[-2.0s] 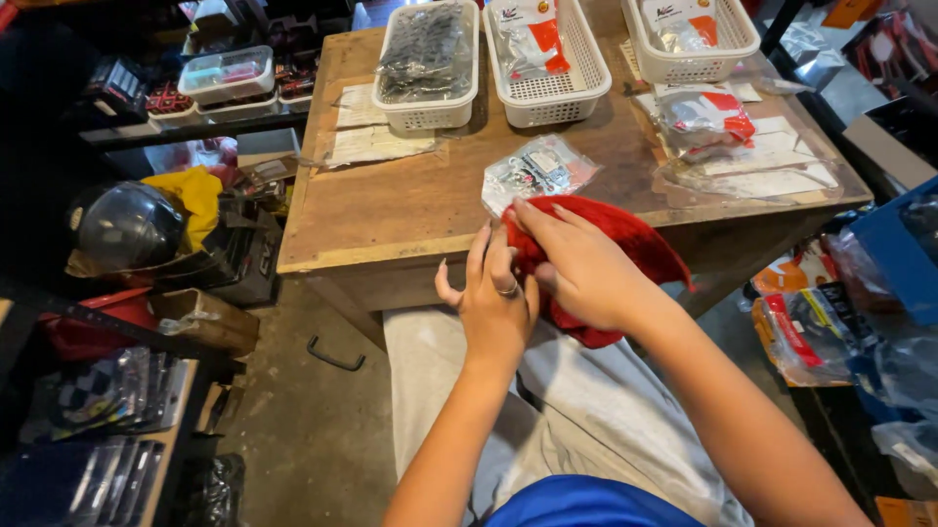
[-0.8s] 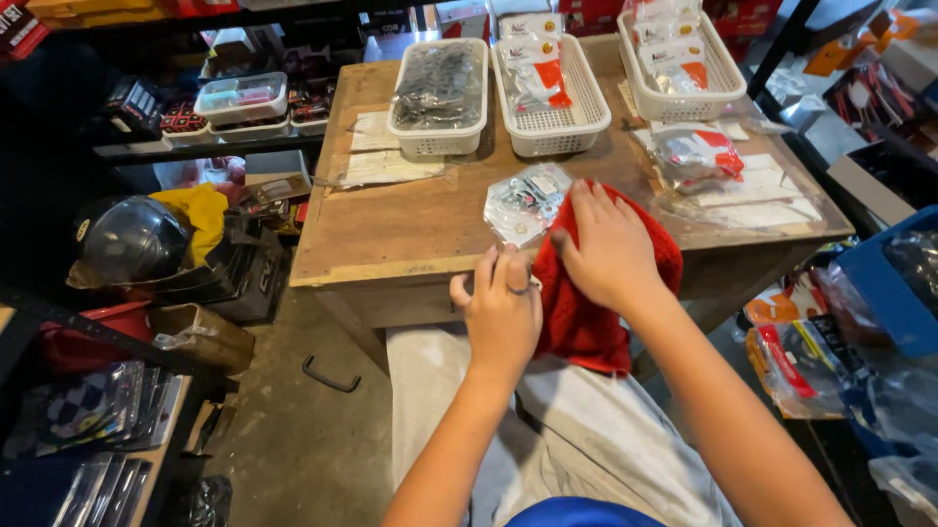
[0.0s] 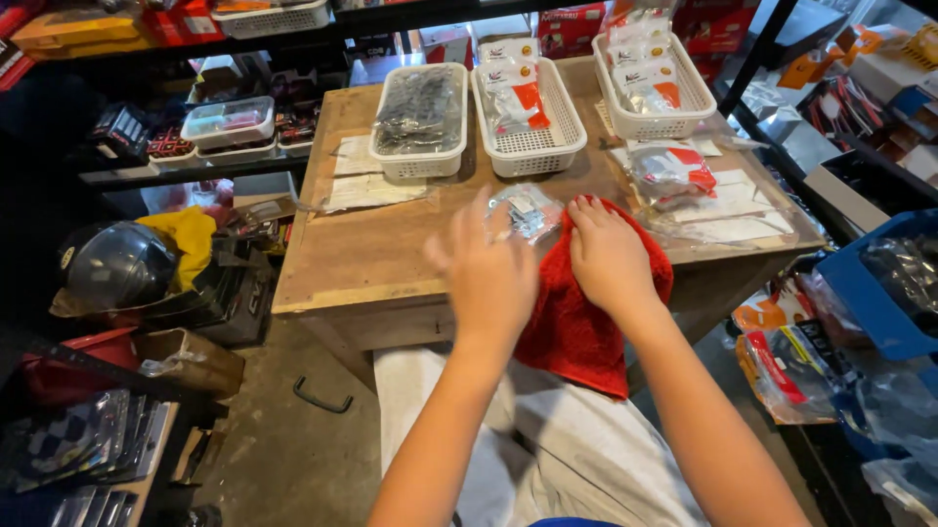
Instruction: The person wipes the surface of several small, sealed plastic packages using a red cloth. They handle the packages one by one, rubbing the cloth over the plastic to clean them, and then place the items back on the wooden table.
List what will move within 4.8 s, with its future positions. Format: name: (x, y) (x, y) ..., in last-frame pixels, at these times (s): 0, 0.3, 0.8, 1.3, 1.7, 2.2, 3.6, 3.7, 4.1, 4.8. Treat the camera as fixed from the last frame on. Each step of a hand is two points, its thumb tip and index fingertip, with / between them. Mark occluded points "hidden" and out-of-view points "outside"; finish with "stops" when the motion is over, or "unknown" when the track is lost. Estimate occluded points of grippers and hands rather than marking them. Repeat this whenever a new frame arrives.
red cloth: (583, 315) (595, 313) (655, 293) (651, 303) (608, 330) (617, 300) (615, 311) (615, 309) (617, 310) (585, 323)
small plastic package with orange label: (525, 214) (534, 232) (569, 263) (553, 252) (542, 240) (546, 244) (548, 271) stops
left hand: (518, 236)/(508, 205) (585, 265)/(553, 239) (558, 287)/(575, 252) (559, 259)/(561, 240) (548, 250)/(552, 228) (547, 254)/(555, 225) (536, 265)/(552, 248) (537, 268)/(553, 250) (540, 272)/(557, 254) (547, 279)/(556, 269)
right hand: (576, 231)/(570, 205) (624, 234)/(615, 217) (718, 224)/(692, 208) (561, 254)/(566, 215) (553, 254)/(566, 215) (551, 273)/(569, 224) (572, 221)/(568, 200) (575, 213)/(569, 193) (576, 233)/(561, 209) (575, 259)/(575, 245)

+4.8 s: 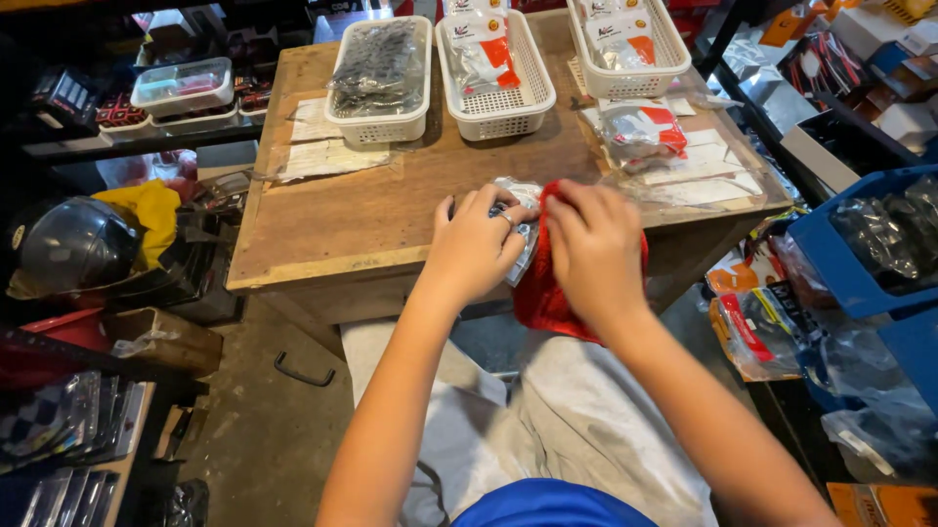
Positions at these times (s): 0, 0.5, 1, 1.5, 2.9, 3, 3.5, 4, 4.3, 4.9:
red cloth: (554, 281) (580, 281) (578, 250) (576, 269) (583, 262) (583, 264) (591, 254) (604, 283) (608, 348) (590, 284)
small plastic package with orange label: (517, 222) (519, 221) (519, 212) (521, 216) (511, 227) (512, 228) (521, 223) (545, 229) (607, 230) (557, 176)
left hand: (516, 237)/(526, 226) (513, 234)/(520, 195) (510, 232)/(523, 197) (512, 234)/(511, 188) (519, 277)/(515, 211) (516, 278)/(515, 206) (522, 277)/(523, 202) (522, 261)/(535, 201) (577, 264)/(609, 225) (544, 186)/(537, 160)
right hand: (543, 215)/(543, 201) (536, 220)/(542, 181) (601, 154)/(583, 148) (557, 246)/(547, 215) (583, 231)/(570, 214) (583, 233)/(571, 215) (579, 232)/(568, 217) (643, 235)/(601, 246) (603, 259)/(590, 260) (570, 196)/(573, 197)

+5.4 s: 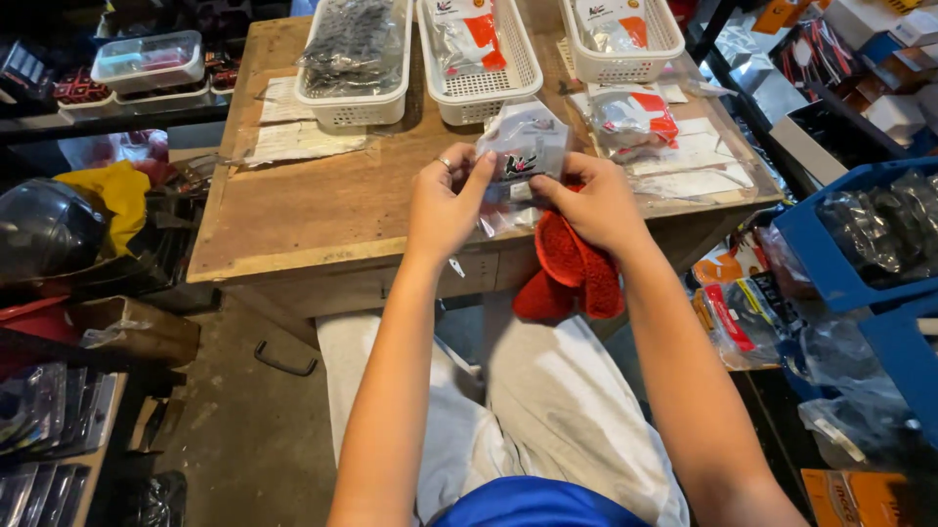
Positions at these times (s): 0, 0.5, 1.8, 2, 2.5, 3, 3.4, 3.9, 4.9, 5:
red cloth: (569, 271) (581, 271) (572, 267) (635, 238) (662, 231) (674, 240) (682, 246) (684, 237) (661, 227) (660, 227)
small plastic package with orange label: (520, 164) (512, 177) (540, 150) (634, 114) (617, 101) (623, 113) (582, 119) (535, 134) (627, 100) (630, 97)
left hand: (503, 160)/(501, 173) (501, 169)/(487, 184) (456, 136)/(460, 131) (464, 148)/(459, 130) (469, 153)/(470, 136) (471, 158)/(476, 143) (473, 158)/(478, 142) (517, 175)/(504, 133) (500, 168)/(505, 137) (500, 166)/(505, 137)
right hand: (530, 187)/(538, 179) (528, 191)/(533, 180) (560, 185)/(564, 154) (647, 130)/(669, 110) (596, 161)/(607, 115) (660, 108)/(668, 117) (588, 148)/(618, 111) (556, 164)/(548, 149) (650, 98)/(669, 97) (652, 100)/(670, 97)

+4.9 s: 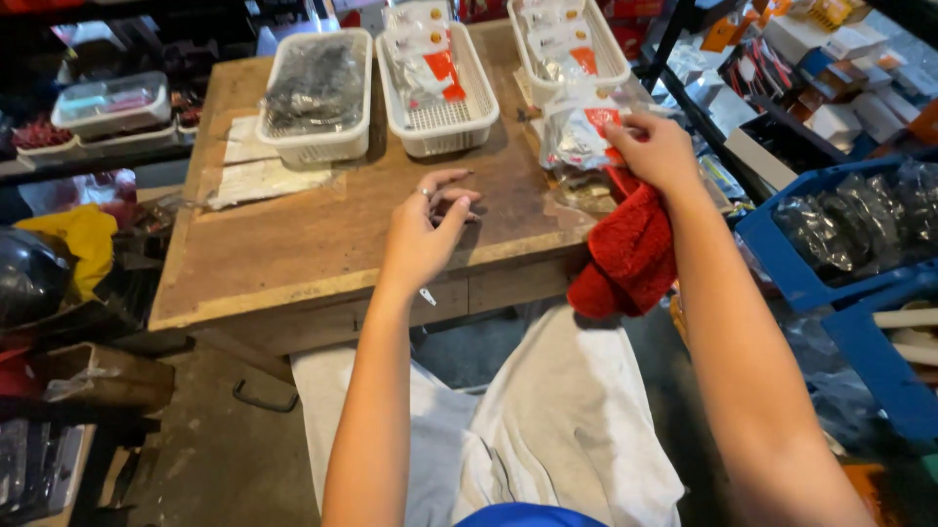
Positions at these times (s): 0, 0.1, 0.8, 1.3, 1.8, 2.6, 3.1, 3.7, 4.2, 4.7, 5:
red cloth: (627, 249) (627, 249) (621, 258) (617, 252) (622, 262) (618, 246) (619, 239) (623, 238) (635, 244) (593, 310) (562, 384)
small plastic package with orange label: (425, 70) (425, 70) (425, 70) (429, 117) (427, 154) (447, 101) (441, 84) (448, 71) (475, 235) (455, 236) (455, 236)
white perforated plastic basket: (437, 89) (437, 89) (437, 89) (432, 139) (441, 179) (440, 109) stops
left hand: (464, 204)/(467, 175) (463, 202)/(467, 175) (464, 169)/(463, 136) (429, 210)/(432, 198) (452, 266)/(446, 196) (445, 131)/(421, 45) (423, 74)/(417, 49) (430, 79)/(434, 81) (472, 273)/(460, 239) (562, 376)/(552, 309) (539, 377)/(538, 347)
right hand: (606, 129)/(624, 126) (607, 130)/(624, 126) (632, 116)/(639, 111) (641, 118)/(640, 116) (641, 128)/(636, 130) (661, 118)/(656, 121) (671, 118)/(666, 116) (697, 121)/(691, 119) (673, 169)/(684, 117) (636, 329)/(658, 272) (632, 397)/(624, 337)

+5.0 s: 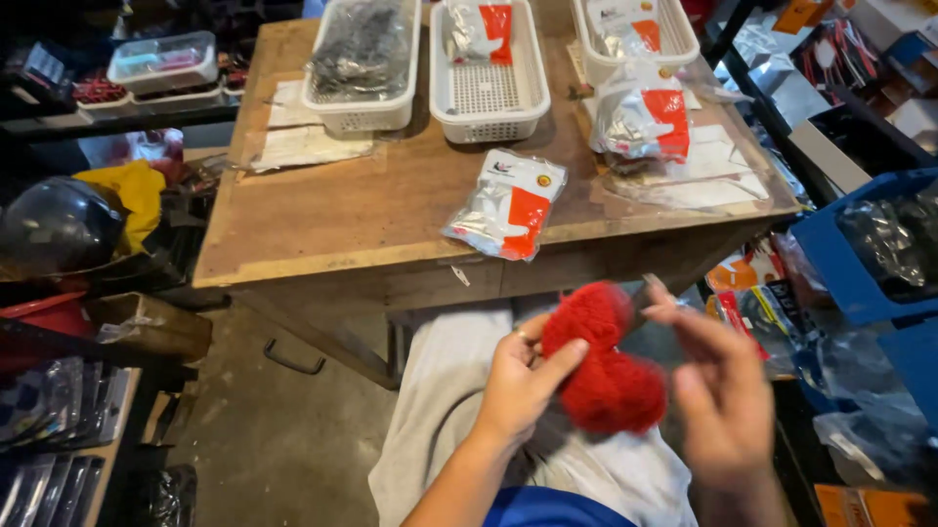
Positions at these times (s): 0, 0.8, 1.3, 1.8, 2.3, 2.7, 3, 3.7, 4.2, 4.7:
red cloth: (601, 363) (576, 374) (580, 347) (604, 343) (604, 347) (603, 326) (615, 220) (597, 256) (603, 262) (622, 297)
small plastic package with orange label: (507, 203) (507, 203) (507, 203) (507, 203) (507, 203) (507, 203) (511, 202) (508, 205) (491, 189) (496, 182)
left hand: (578, 353)/(579, 323) (580, 348)/(587, 330) (605, 386)/(611, 353) (602, 397)/(615, 362) (592, 400)/(607, 368) (507, 301)/(510, 278) (496, 221)/(487, 166) (509, 238)/(495, 174) (442, 203)/(452, 151) (497, 208)/(516, 168)
right hand: (679, 384)/(679, 321) (596, 370)/(592, 341) (610, 340)/(580, 325) (663, 331)/(634, 319) (645, 333)/(628, 312) (672, 302)/(673, 281) (594, 194)/(591, 161) (535, 175)/(530, 167) (566, 210)/(553, 198) (578, 233)/(563, 219)

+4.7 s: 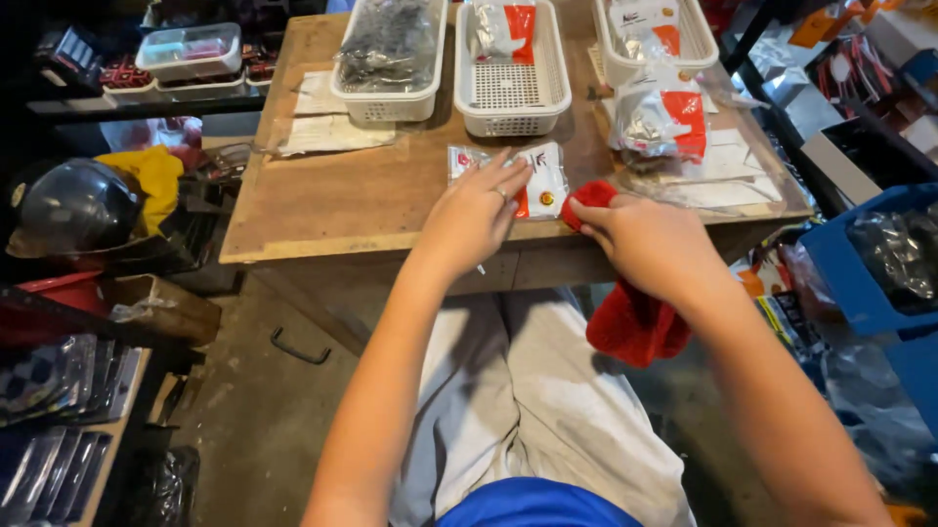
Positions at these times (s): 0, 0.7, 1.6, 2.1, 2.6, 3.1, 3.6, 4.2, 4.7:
red cloth: (630, 293) (584, 264) (587, 288) (575, 292) (573, 284) (578, 261) (557, 269) (558, 317) (558, 268)
small plastic package with orange label: (513, 180) (508, 183) (508, 182) (509, 187) (509, 181) (520, 198) (507, 189) (514, 198) (506, 189)
left hand: (512, 205)/(532, 168) (515, 200)/(513, 153) (514, 206)/(514, 156) (515, 210)/(513, 158) (510, 185)/(520, 166) (521, 223)/(535, 193) (532, 215)/(533, 172) (532, 224)/(521, 170) (529, 204)/(519, 164)
right hand: (589, 230)/(575, 218) (555, 222)/(550, 210) (565, 192)/(559, 191) (570, 237)/(554, 214) (570, 227)/(559, 212) (573, 197)/(564, 191) (548, 198)/(547, 179) (563, 247)/(549, 235) (549, 175)/(561, 188)

